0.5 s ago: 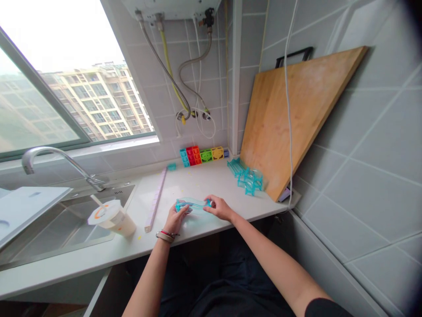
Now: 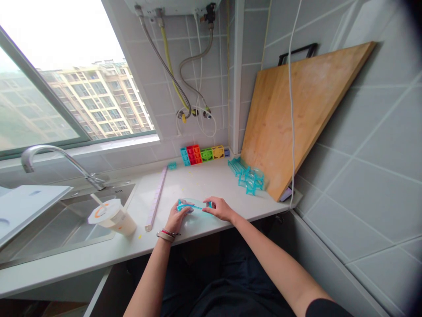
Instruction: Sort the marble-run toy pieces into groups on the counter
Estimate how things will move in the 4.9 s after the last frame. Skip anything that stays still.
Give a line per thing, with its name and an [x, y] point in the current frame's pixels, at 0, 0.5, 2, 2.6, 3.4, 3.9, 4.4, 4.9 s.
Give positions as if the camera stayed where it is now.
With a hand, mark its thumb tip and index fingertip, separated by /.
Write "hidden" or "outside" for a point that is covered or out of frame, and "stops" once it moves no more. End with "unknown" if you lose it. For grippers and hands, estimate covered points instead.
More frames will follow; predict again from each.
teal wavy track piece: [196, 205] [215, 178] [192, 177] [201, 176] [214, 176] [211, 173] stops
teal wavy track piece: [194, 207] [194, 208] [191, 208] [189, 206] [194, 214] [191, 222] [178, 189] [186, 179]
left hand: [190, 207]/[186, 205] [184, 202]/[182, 205] [170, 200]/[181, 203] [170, 200]/[180, 203] [179, 200]/[181, 202] [179, 200]/[181, 204] [172, 166]/[179, 174] [193, 182]/[189, 177]
right hand: [203, 212]/[203, 204] [217, 190]/[215, 191] [193, 182]/[197, 178] [202, 182]/[205, 177] [217, 180]/[219, 175] [217, 172]/[216, 166] [216, 177]/[214, 173] [213, 178]/[211, 176]

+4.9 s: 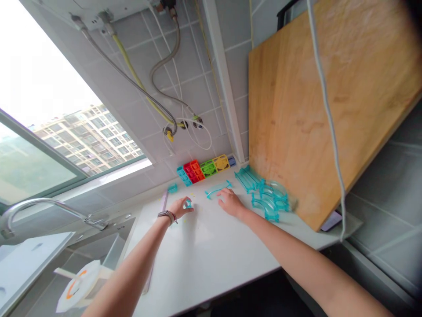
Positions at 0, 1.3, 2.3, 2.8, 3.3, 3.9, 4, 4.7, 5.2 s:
teal long track piece: hidden hidden hidden hidden hidden [205, 195] [196, 209] [205, 200] [216, 203]
teal long track piece: hidden hidden hidden hidden hidden [214, 190] [205, 204] [183, 209] [182, 209]
left hand: [196, 210]/[191, 203] [182, 209]/[183, 204] [188, 216]/[193, 215] [189, 224]/[194, 225] [189, 223]/[194, 223] [197, 222]/[200, 215] [201, 222]/[203, 212] [186, 215]/[188, 210] [183, 214]/[185, 210]
right hand: [220, 199]/[216, 196] [220, 200]/[217, 197] [221, 201]/[219, 199] [224, 193]/[222, 194] [242, 182]/[244, 180] [217, 190]/[222, 191] [208, 201]/[215, 202] [223, 196]/[223, 199] [229, 199]/[229, 201]

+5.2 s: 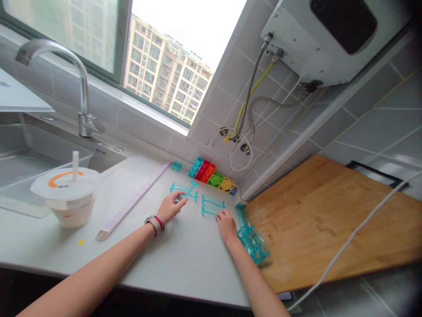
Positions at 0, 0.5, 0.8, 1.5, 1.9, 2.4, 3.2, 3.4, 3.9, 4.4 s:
teal long track piece: [187, 193] [187, 192] [188, 192] [186, 198] [183, 201] stops
left hand: [188, 199]/[186, 195] [188, 199]/[187, 196] [188, 200]/[187, 195] [180, 200]/[181, 200] [179, 200]/[181, 200] [179, 199]/[182, 199] [184, 200]/[183, 201] stops
right hand: [218, 217]/[215, 218] [218, 214]/[215, 212] [218, 215]/[218, 207] [215, 218]/[212, 218] [215, 218]/[211, 218] [215, 219]/[211, 218] [211, 213]/[207, 209] [200, 202]/[196, 195] [198, 204]/[192, 197] [206, 201]/[203, 195]

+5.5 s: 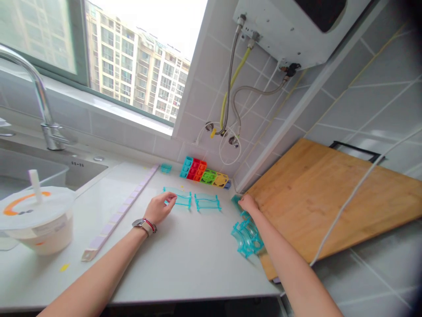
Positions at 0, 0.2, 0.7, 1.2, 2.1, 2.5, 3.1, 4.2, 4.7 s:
teal straight track piece: [238, 204] [239, 204] [206, 199] [217, 203] [201, 225] [192, 232] [175, 231] [175, 227] [177, 223]
teal straight track piece: [238, 204] [239, 204] [204, 200] [177, 198] [171, 189] [168, 187] [170, 186] [155, 223] [157, 225]
left hand: [176, 199]/[177, 200] [177, 198]/[177, 199] [194, 214]/[192, 216] [183, 201]/[178, 205] [171, 191]/[169, 192] [168, 189]/[167, 190] [170, 190]/[169, 188] [147, 223]/[150, 226] [148, 221]/[156, 214]
right hand: [239, 202]/[241, 203] [241, 199]/[241, 200] [210, 195]/[211, 198] [218, 207]/[217, 210] [208, 229]/[203, 230] [198, 235]/[194, 235] [181, 234]/[177, 230] [167, 251]/[176, 227] [175, 241]/[179, 219]

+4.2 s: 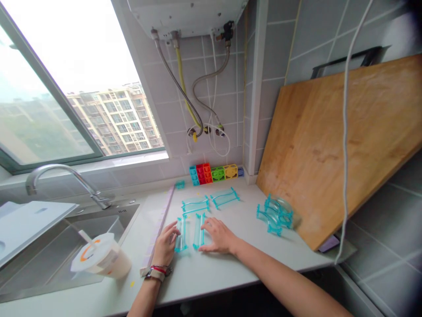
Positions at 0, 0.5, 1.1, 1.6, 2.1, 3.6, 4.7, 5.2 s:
teal straight track piece: [181, 234] [182, 235] [175, 226] [177, 228] [177, 231] stops
teal curved track piece: hidden hidden [266, 219] [264, 218] [263, 220] [217, 247] [222, 215] [220, 215]
teal curved track piece: hidden hidden [266, 219] [264, 218] [263, 220] [215, 249] [181, 247] [181, 248]
left hand: [176, 236]/[180, 237] [176, 234]/[180, 227] [181, 238]/[185, 233] [178, 236]/[182, 232] [177, 242]/[181, 238] [218, 250]/[214, 246] [185, 248]/[184, 246] [185, 248]/[183, 245]
right hand: [200, 253]/[201, 231] [204, 243]/[200, 223] [208, 227]/[206, 220] [261, 228]/[258, 223] [270, 230]/[263, 228] [220, 250]/[223, 247] [227, 217]/[226, 216] [225, 217]/[223, 214]

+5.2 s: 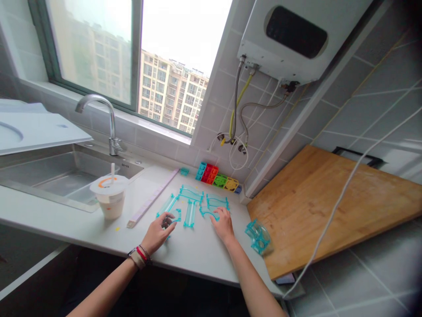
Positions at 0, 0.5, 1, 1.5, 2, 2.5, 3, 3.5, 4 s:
teal curved track piece: [173, 220] [181, 211] [183, 201] [183, 205] [180, 209] stops
teal arc track piece: hidden hidden hidden hidden [262, 233] [260, 226] [258, 220] [209, 236] [192, 239]
teal arc track piece: hidden hidden hidden hidden [262, 233] [260, 226] [258, 220] [207, 236] [189, 240]
left hand: [177, 222]/[174, 219] [181, 215]/[184, 205] [184, 204]/[182, 199] [184, 206]/[182, 204] [188, 231]/[189, 231] [188, 232]/[190, 233] [187, 230]/[189, 230] [194, 240]/[194, 231] [191, 234]/[188, 233]
right hand: [214, 217]/[213, 213] [221, 232]/[218, 231] [222, 231]/[218, 231] [222, 231]/[219, 231] [229, 228]/[226, 228] [251, 228]/[252, 220] [260, 217]/[255, 212] [214, 227]/[212, 224] [192, 243]/[195, 230]

